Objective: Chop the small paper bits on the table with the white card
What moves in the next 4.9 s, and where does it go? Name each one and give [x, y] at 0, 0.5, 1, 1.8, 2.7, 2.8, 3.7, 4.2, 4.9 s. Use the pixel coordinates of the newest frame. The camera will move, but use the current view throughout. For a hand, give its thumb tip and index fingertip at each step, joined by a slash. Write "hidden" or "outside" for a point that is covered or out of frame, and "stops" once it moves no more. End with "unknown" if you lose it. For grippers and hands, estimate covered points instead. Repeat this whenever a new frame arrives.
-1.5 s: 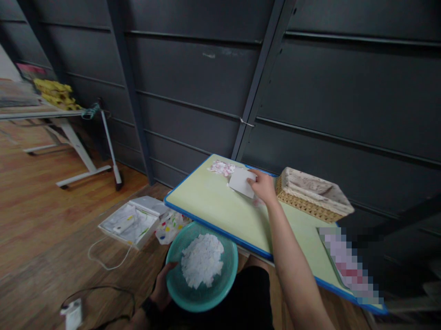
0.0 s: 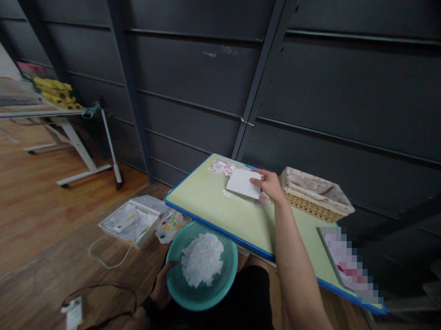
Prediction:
white card: [244, 182] [242, 190] [237, 205] [233, 232] [251, 169] [251, 170] [258, 174] [258, 176] [258, 178]
left hand: [181, 264]/[187, 258] [181, 262]/[186, 257] [179, 259]/[186, 252] [178, 257]/[186, 247] [180, 268]/[185, 266] [179, 269]/[184, 267] [180, 271]/[185, 267] stops
right hand: [252, 181]/[249, 173] [250, 191]/[250, 188] [251, 212]/[250, 216] [250, 242]/[242, 239] [259, 169]/[260, 171] [257, 171]/[259, 172] [266, 173]/[268, 173] stops

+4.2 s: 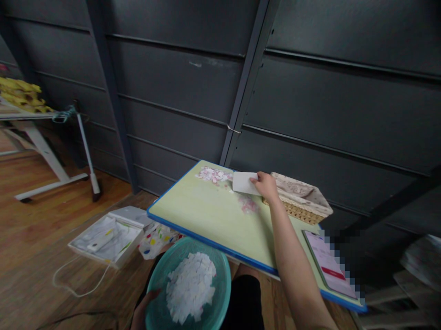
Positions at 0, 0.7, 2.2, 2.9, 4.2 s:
left hand: [165, 293]/[169, 285] [167, 295]/[171, 284] [159, 285]/[167, 280] [165, 289]/[169, 282] [166, 290]/[169, 287]

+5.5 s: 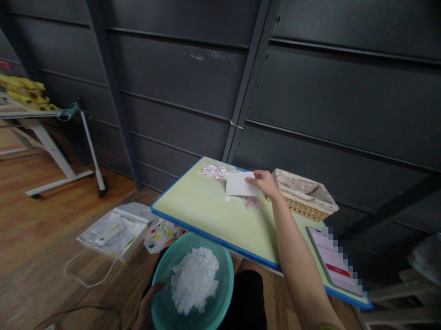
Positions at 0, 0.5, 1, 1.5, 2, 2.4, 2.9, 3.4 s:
white card: [241, 184] [242, 186] [243, 187] [240, 190] [220, 204] [237, 190] [240, 189] [207, 218]
left hand: [172, 285]/[177, 275] [173, 288]/[176, 277] [173, 286]/[176, 274] [165, 272]/[168, 269] [165, 270]/[171, 271] [164, 270]/[171, 268] [164, 271]/[167, 271] [162, 269]/[168, 267]
right hand: [248, 179]/[249, 181] [248, 181]/[250, 183] [249, 182]/[252, 184] [245, 185]/[247, 186] [225, 198]/[230, 197] [242, 185]/[243, 185] [245, 185]/[247, 185] [214, 208]/[218, 206]

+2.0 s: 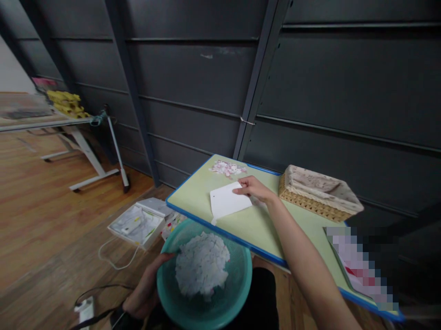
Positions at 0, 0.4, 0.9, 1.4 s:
white card: [229, 200] [247, 186] [250, 185] [217, 212]
right hand: [234, 194]/[239, 193] [252, 181]/[253, 181] [255, 181]/[258, 182] [223, 202]/[228, 202]

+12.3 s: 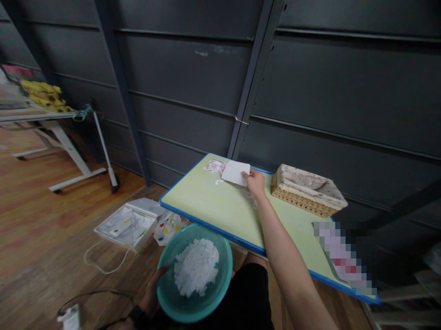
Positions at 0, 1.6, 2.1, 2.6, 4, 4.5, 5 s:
white card: [236, 173] [226, 175] [225, 182] [230, 181] [228, 182] [221, 188] [203, 210]
teal plastic basin of paper bits: [195, 273] [193, 267] [190, 262] [189, 262] [192, 264] stops
left hand: [173, 268]/[178, 263] [171, 261]/[177, 257] [164, 255]/[169, 252] [163, 253]/[166, 252] [166, 253]/[167, 252] stops
right hand: [245, 173]/[243, 173] [234, 176]/[233, 177] [233, 180]/[233, 182] [237, 180]/[238, 181] [235, 181]/[236, 181] [230, 193]/[231, 190] [218, 214]/[213, 209]

